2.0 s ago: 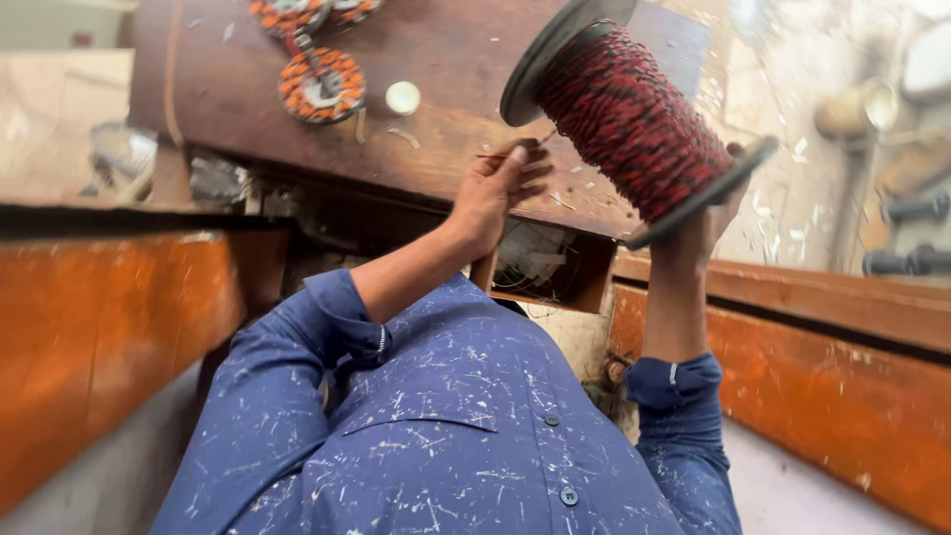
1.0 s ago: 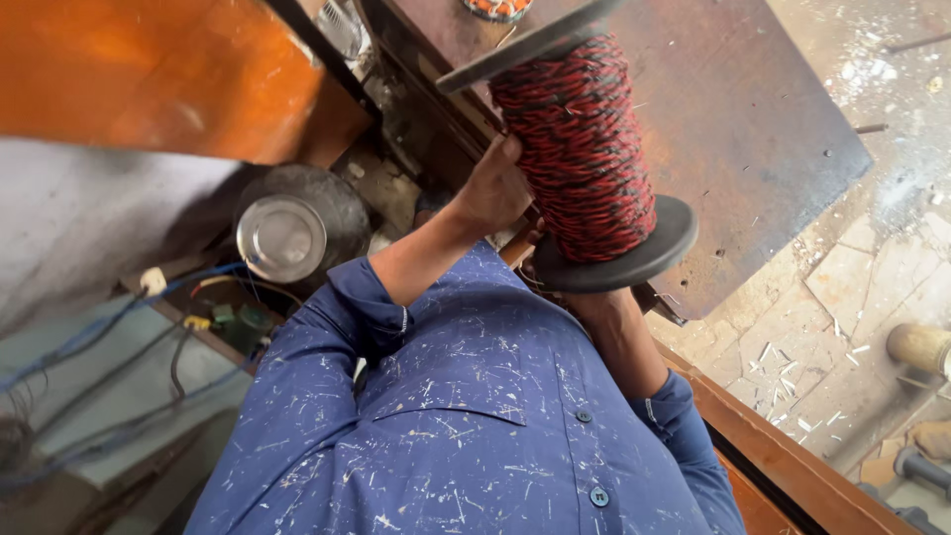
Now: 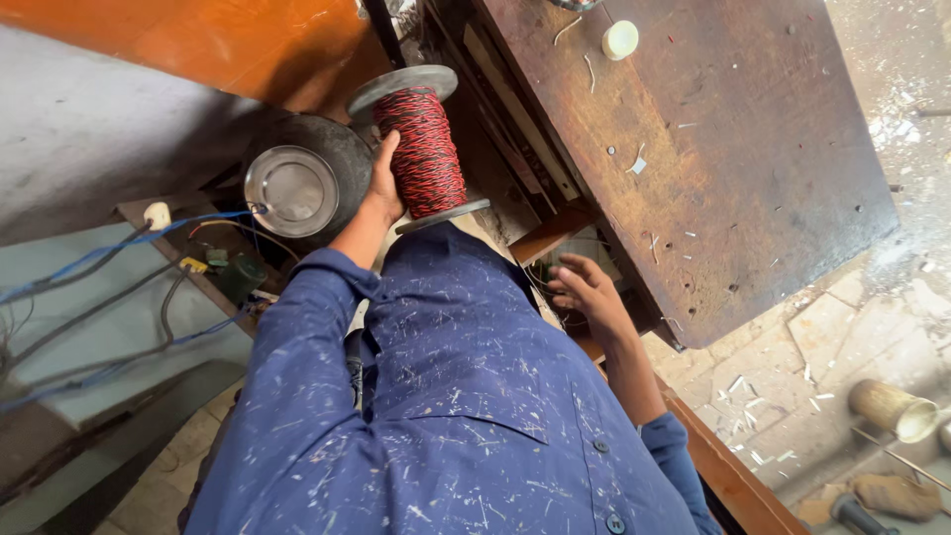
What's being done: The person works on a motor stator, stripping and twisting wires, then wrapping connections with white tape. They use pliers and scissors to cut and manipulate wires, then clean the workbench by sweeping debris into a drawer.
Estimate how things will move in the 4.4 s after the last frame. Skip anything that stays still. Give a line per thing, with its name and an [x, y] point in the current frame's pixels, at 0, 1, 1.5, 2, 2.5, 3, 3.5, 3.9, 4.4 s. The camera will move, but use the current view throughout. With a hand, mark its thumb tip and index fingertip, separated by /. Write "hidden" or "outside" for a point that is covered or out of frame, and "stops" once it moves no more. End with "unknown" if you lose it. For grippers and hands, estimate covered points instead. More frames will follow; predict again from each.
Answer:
wooden workbench drawer: [572, 267] [572, 267] [579, 284] [612, 284] hidden hidden hidden hidden hidden
left hand: [394, 131]/[428, 133] outside [475, 87]/[463, 86] [462, 130]/[452, 127] [457, 180]/[450, 183] [418, 226]/[411, 229] [449, 213]/[445, 212] [459, 211]/[452, 207] [662, 231]/[686, 208]
right hand: [565, 273]/[562, 257] [542, 268]/[547, 267] [559, 264]/[525, 285] [635, 290]/[627, 288] [636, 178]/[686, 154] [658, 217]/[708, 203] [601, 288]/[650, 278] [660, 260]/[703, 254] [733, 277]/[777, 301]

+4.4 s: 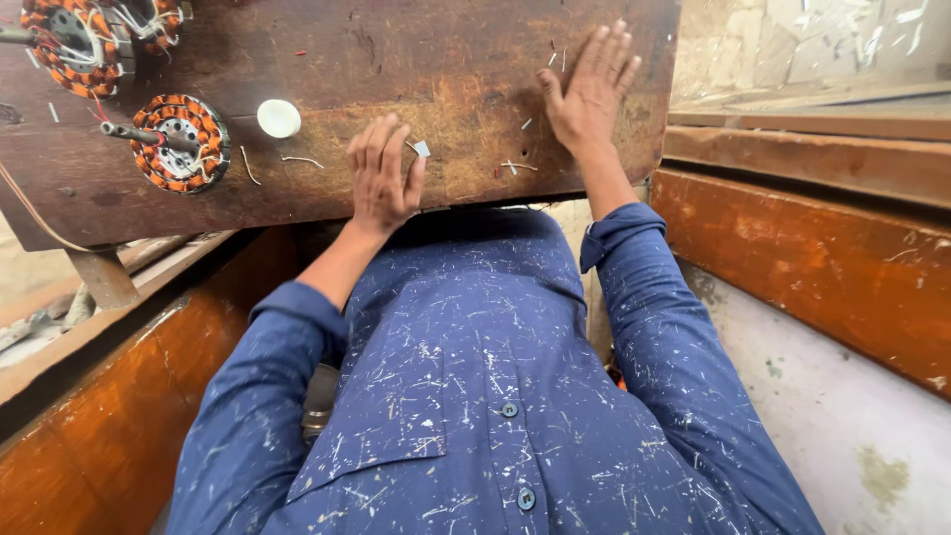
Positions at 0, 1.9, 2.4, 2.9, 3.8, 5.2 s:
left hand: [422, 156]/[404, 123] [428, 153]/[404, 119] [428, 153]/[409, 122] [425, 156]/[406, 127] [426, 152]/[407, 126] [455, 186]/[448, 171]
right hand: [546, 72]/[607, 31] outside [285, 28]/[284, 6] [290, 82]/[263, 1] [381, 95]/[380, 31] [458, 203]/[485, 145]

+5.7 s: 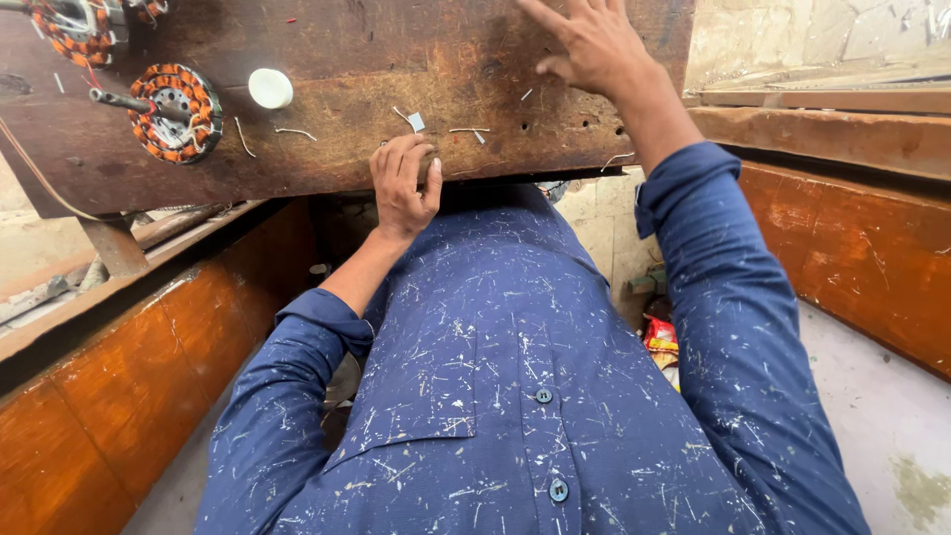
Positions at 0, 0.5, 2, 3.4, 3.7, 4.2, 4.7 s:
left hand: [435, 162]/[427, 146] [423, 170]/[417, 154] [575, 50]/[584, 70] [516, 27]/[556, 33] [495, 27]/[518, 28] [454, 25]/[478, 20] [446, 29]/[470, 25]
right hand: [532, 69]/outside [575, 84]/outside [588, 14]/[580, 15] [532, 40]/[543, 3] [499, 64]/[512, 11] [545, 40]/outside [550, 36]/outside

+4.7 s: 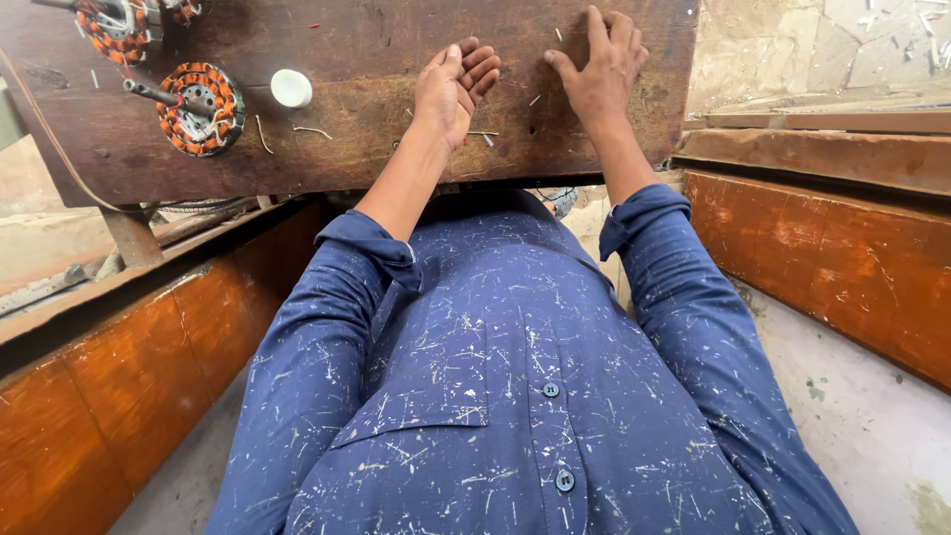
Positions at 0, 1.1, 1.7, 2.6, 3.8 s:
right hand: [550, 53]/[595, 4] [556, 40]/outside [565, 29]/outside outside [560, 56]/[567, 25]

